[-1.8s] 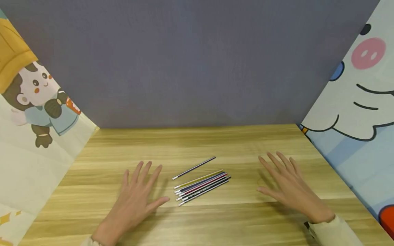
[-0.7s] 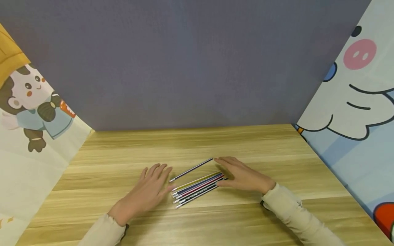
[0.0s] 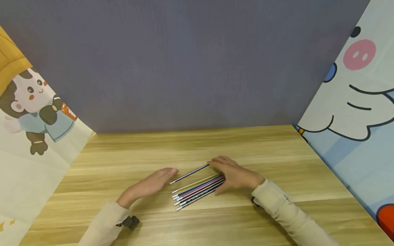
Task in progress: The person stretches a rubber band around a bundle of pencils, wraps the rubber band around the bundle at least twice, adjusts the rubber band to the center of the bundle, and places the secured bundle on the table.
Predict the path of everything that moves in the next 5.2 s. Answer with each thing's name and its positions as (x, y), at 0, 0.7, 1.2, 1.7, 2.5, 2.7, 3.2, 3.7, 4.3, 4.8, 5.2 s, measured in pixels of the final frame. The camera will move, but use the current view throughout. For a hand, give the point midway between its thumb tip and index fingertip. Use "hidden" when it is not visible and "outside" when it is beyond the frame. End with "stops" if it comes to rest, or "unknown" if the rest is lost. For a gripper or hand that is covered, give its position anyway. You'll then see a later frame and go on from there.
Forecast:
bundle of pencils: (198, 191) (199, 190) (200, 191) (206, 187) (206, 188) (204, 188) (200, 190) stops
left hand: (176, 171) (182, 178) (188, 174) (201, 197) (194, 196) (192, 195) (157, 166) (160, 171) (171, 170) stops
right hand: (212, 179) (219, 185) (225, 175) (221, 191) (222, 181) (221, 186) (226, 162) (223, 162) (218, 168) (222, 167) (221, 166)

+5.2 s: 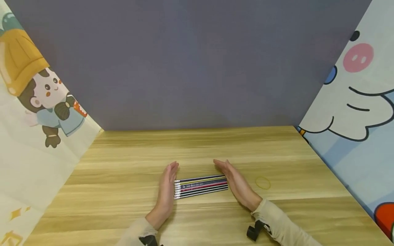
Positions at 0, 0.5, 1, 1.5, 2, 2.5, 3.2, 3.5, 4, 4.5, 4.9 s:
bundle of pencils: (201, 187) (201, 187) (200, 188) (201, 188) (201, 186) (202, 188) (203, 188) (206, 191) (206, 186) (209, 195) (210, 201)
left hand: (173, 165) (175, 166) (180, 169) (183, 191) (181, 191) (183, 192) (191, 191) (201, 198) (217, 195) (227, 201) (232, 209)
right hand: (222, 162) (220, 164) (216, 170) (226, 184) (222, 186) (221, 188) (214, 193) (215, 196) (212, 178) (210, 167) (209, 166)

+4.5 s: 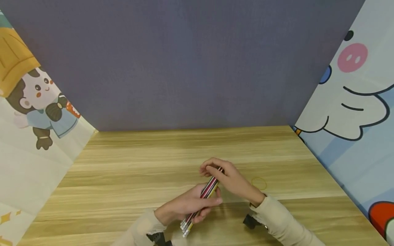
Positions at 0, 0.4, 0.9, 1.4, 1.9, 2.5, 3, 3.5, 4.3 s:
bundle of pencils: (204, 197) (205, 202) (203, 203) (199, 204) (192, 203) (193, 206) (195, 208) (197, 210) (198, 212)
yellow rubber band: (259, 184) (259, 184) (259, 184) (259, 184) hidden hidden (267, 181) (264, 183) (250, 190)
left hand: (223, 202) (228, 210) (222, 204) (222, 191) (211, 191) (212, 194) (215, 197) (218, 201) (219, 204)
right hand: (206, 168) (205, 167) (200, 169) (214, 166) (253, 183) (264, 189) (266, 176) (263, 170) (249, 190)

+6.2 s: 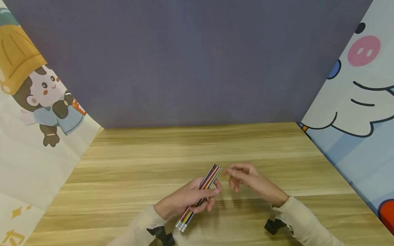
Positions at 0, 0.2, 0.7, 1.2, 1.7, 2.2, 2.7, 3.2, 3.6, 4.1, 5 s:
bundle of pencils: (199, 197) (197, 194) (210, 194) (214, 196) (204, 180) (204, 183) (205, 183) (210, 188) (213, 198) (209, 193) (207, 188)
yellow rubber band: (223, 174) (220, 171) (226, 182) (224, 189) (213, 176) (217, 175) (219, 174) (222, 182) (230, 191) (226, 187) (220, 178)
left hand: (221, 194) (220, 189) (224, 199) (212, 200) (200, 186) (214, 190) (215, 186) (213, 188) (213, 203) (202, 197) (212, 189)
right hand: (230, 176) (231, 174) (225, 188) (222, 192) (214, 193) (220, 193) (227, 179) (220, 193) (223, 202) (217, 189) (221, 180)

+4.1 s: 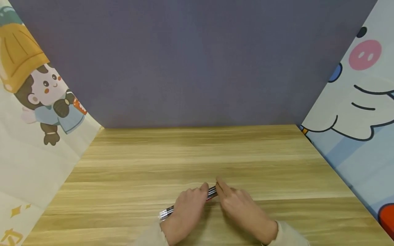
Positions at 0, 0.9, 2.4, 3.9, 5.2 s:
bundle of pencils: (209, 194) (207, 189) (207, 174) (217, 181) (223, 188)
yellow rubber band: (227, 188) (221, 180) (234, 172) (239, 182) (239, 187)
left hand: (202, 198) (212, 190) (190, 156) (198, 165) (205, 171)
right hand: (217, 191) (222, 181) (236, 172) (245, 183) (243, 188)

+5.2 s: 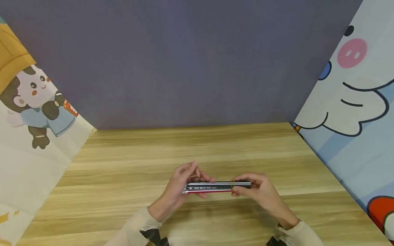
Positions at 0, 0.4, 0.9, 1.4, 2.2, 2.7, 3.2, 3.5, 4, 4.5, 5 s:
bundle of pencils: (217, 187) (216, 188) (217, 187) (219, 188) (221, 193) (220, 191) (218, 195) (219, 199) (215, 201) (218, 200) (212, 192)
yellow rubber band: (233, 185) (232, 188) (231, 187) (232, 188) (229, 193) (228, 191) (227, 195) (231, 200) (226, 201) (229, 199) (220, 192)
left hand: (198, 171) (198, 171) (199, 173) (201, 173) (204, 177) (202, 175) (208, 181) (210, 184) (209, 187) (214, 184) (202, 177)
right hand: (237, 186) (233, 189) (238, 188) (235, 191) (230, 197) (232, 194) (223, 199) (225, 205) (221, 206) (222, 201) (219, 197)

